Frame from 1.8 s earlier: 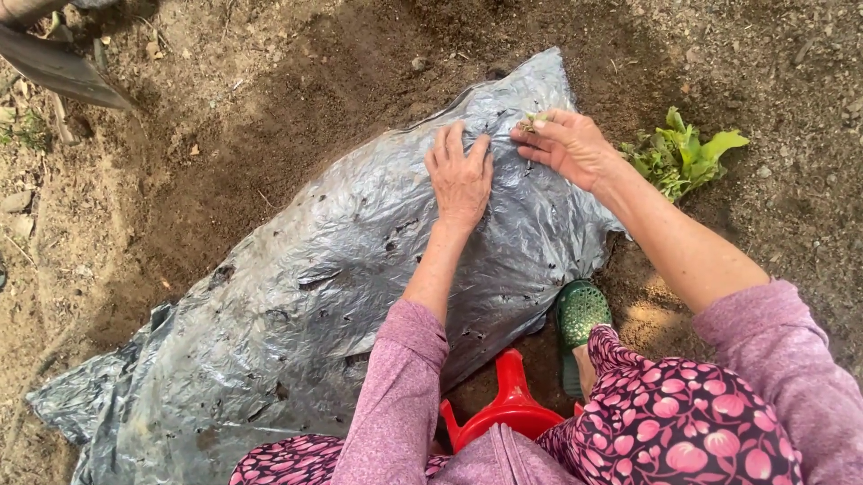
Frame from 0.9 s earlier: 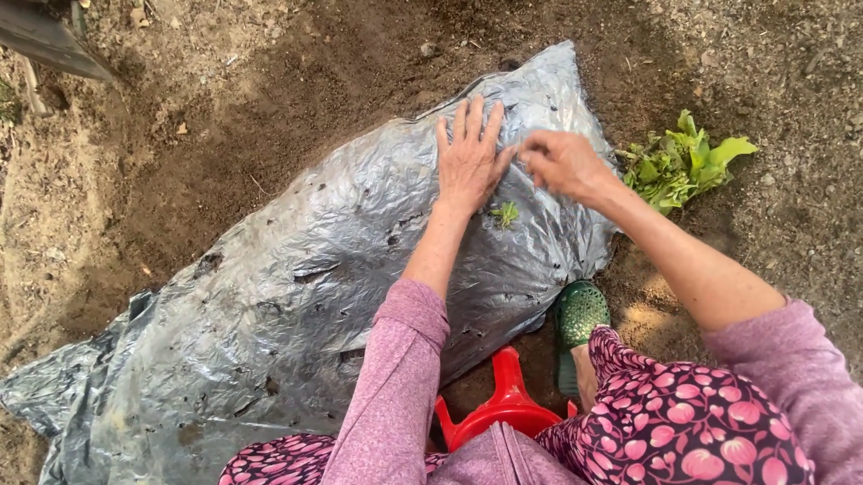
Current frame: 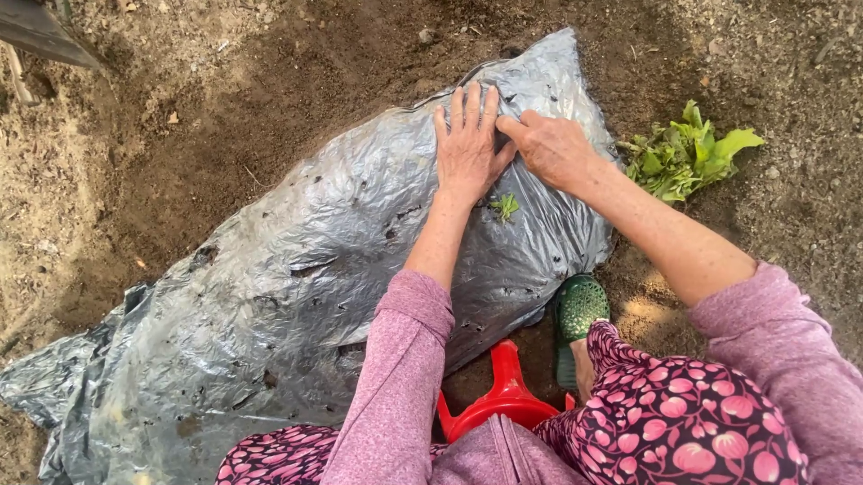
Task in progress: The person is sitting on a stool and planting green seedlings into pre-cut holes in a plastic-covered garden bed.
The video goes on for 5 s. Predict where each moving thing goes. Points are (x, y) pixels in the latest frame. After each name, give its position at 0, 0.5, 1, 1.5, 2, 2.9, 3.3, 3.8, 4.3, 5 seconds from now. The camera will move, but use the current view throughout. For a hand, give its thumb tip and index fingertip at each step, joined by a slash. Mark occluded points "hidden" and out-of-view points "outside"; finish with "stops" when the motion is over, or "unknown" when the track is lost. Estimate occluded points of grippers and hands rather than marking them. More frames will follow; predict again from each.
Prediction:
small green seedling: (506, 206) (506, 206) (506, 206) (506, 206) (506, 206) (506, 206) (505, 209) (512, 183) (516, 148) (514, 116)
left hand: (513, 140)/(492, 89) (513, 138)/(491, 89) (510, 137)/(491, 89) (511, 139)/(491, 89) (511, 141)/(491, 89) (499, 186)/(485, 185) (508, 222)/(493, 220) (507, 193)/(495, 193) (515, 160)/(506, 160) (485, 146)/(479, 135)
right hand: (518, 140)/(507, 128) (517, 137)/(515, 136) (516, 141)/(516, 135) (519, 139)/(517, 134) (514, 139)/(516, 137) (524, 193)/(514, 175) (531, 184)/(521, 175) (524, 199)/(507, 178) (521, 160)/(512, 134) (515, 121)/(509, 116)

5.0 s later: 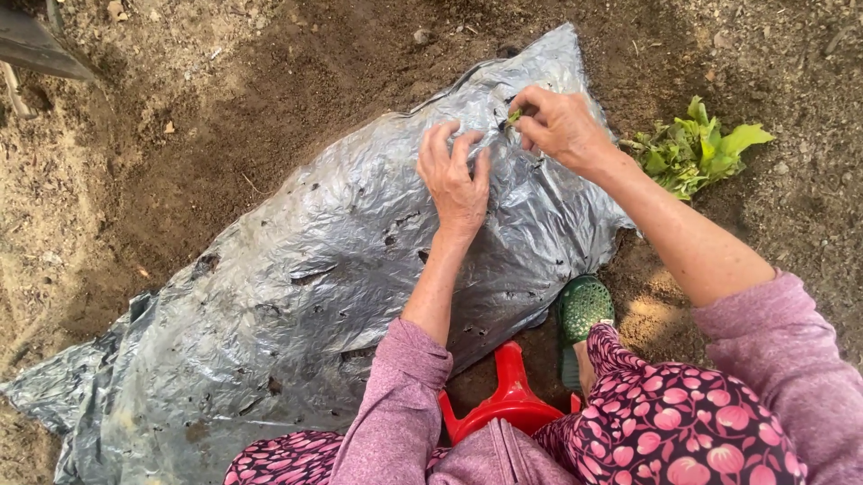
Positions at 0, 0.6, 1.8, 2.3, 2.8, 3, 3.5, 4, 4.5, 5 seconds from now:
left hand: (484, 149)/(478, 138) (495, 154)/(498, 141) (490, 149)/(480, 124) (496, 134)/(491, 129) (498, 138)/(490, 128) (496, 145)/(483, 121) (487, 147)/(489, 123) (489, 147)/(487, 120) stops
right hand: (515, 122)/(509, 117) (512, 114)/(511, 116) (509, 133)/(501, 113) (517, 129)/(510, 115) (521, 129)/(517, 110) (521, 129)/(518, 110) (513, 110)/(520, 109) (504, 101)/(521, 104) (480, 86)/(497, 100) (523, 107)/(516, 129)

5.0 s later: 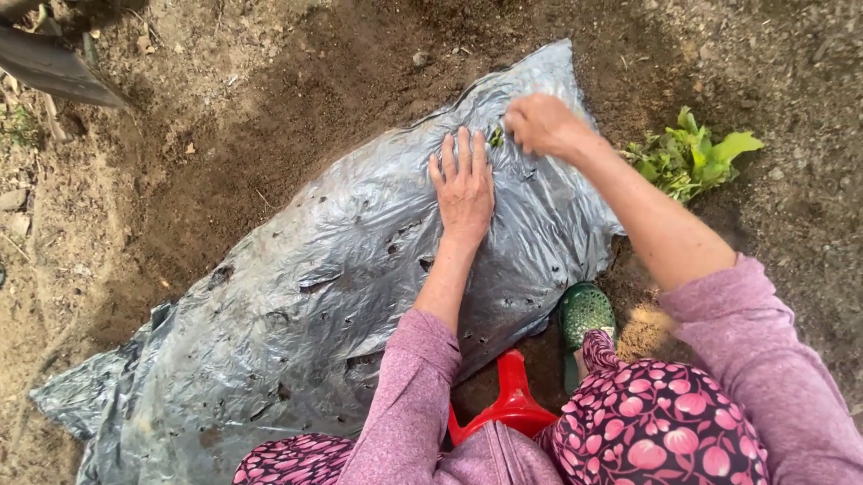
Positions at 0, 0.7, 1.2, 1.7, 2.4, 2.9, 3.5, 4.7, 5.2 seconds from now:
small green seedling: hidden hidden hidden hidden hidden hidden hidden (634, 162) (575, 192)
left hand: (486, 163)/(478, 133) (487, 167)/(477, 134) (485, 174)/(471, 144) (532, 291)/(533, 275) (521, 295)/(524, 283) (524, 294)/(526, 282) (525, 294)/(526, 280) (550, 273)/(553, 261) (568, 231)/(566, 210)
right hand: (517, 120)/(510, 141) (514, 137)/(515, 149) (605, 129)/(599, 117) (681, 194)/(683, 189) (672, 186)/(677, 177) (666, 150)/(658, 148) (664, 156)/(681, 161) (652, 163)/(652, 161) (584, 215)/(578, 216)

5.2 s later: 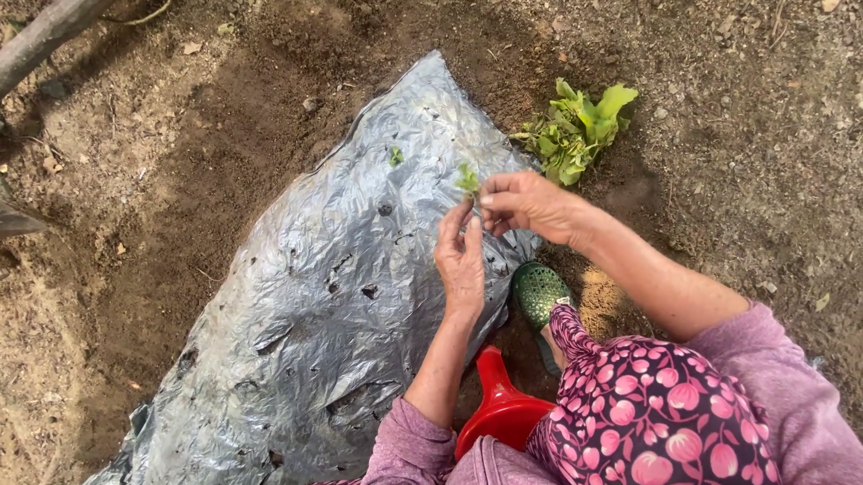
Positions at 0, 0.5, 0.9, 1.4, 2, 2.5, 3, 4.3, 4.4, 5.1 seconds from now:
small green seedling: (468, 182) (457, 219) (432, 250) (437, 257) (439, 257) (441, 257) (436, 259) (397, 293) (386, 304) (347, 333)
small green seedling: hidden hidden hidden hidden hidden hidden (592, 157) (445, 222) (437, 222) (444, 206)
left hand: (474, 219)/(468, 201) (469, 226)/(467, 214) (443, 253)/(444, 244) (450, 262)/(451, 252) (450, 263)/(453, 255) (453, 261)/(456, 254) (448, 264)/(449, 256) (408, 295)/(411, 288) (398, 306)/(401, 298) (357, 328)/(362, 324)
right hand: (481, 201)/(478, 203) (480, 240)/(480, 236) (565, 139)/(558, 132) (561, 147)/(564, 143) (586, 155)/(586, 154) (593, 145)/(598, 143) (598, 170)/(595, 165) (466, 228)/(454, 217) (467, 221)/(449, 208) (450, 233)/(445, 221)

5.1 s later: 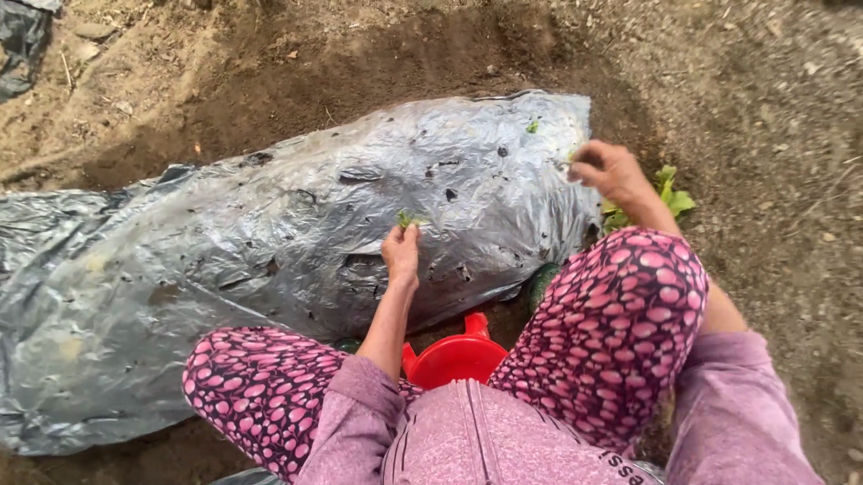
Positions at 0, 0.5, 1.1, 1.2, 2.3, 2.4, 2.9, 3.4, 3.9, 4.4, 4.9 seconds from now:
small green seedling: (406, 220) (405, 199) (415, 205) (421, 206) (436, 230) stops
small green seedling: (572, 158) (581, 114) (514, 133) (510, 132) (491, 211) stops
left hand: (414, 223)/(417, 224) (414, 203)/(421, 201) (418, 213)/(415, 216) (423, 216)/(420, 218) (446, 136)/(445, 133) (451, 137)/(448, 120) (465, 154)/(451, 117) (466, 156)/(446, 119) stops
right hand: (570, 170)/(572, 161) (580, 142)/(574, 132) (514, 144)/(515, 137) (515, 142)/(513, 135) (470, 138)/(458, 136) (463, 140)/(454, 137) (461, 138)/(456, 136) (465, 138)/(461, 137) (459, 153)/(450, 145) (463, 155)/(452, 146) (464, 159)/(450, 146)

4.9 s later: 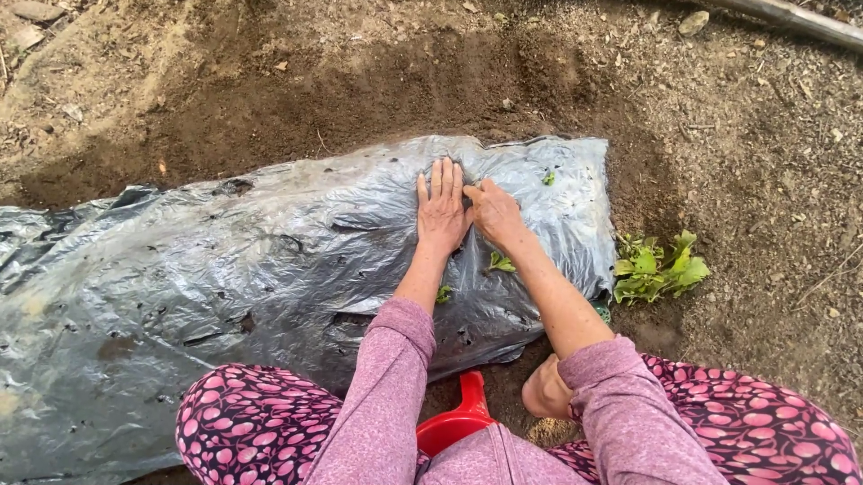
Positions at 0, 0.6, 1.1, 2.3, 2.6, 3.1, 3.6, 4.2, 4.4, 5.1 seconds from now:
small green seedling: (500, 263) (500, 263) (500, 263) (500, 263) (500, 263) (500, 263) (500, 263) (501, 215) (488, 187) (466, 185)
right hand: (476, 209)/(461, 192) (476, 210)/(464, 196) (475, 209)/(466, 197) (476, 206)/(469, 201) (476, 205)/(468, 197) (481, 204)/(461, 191) (509, 245)/(502, 229) (505, 229)/(503, 222) (496, 195)/(493, 190) (475, 182)/(476, 187)

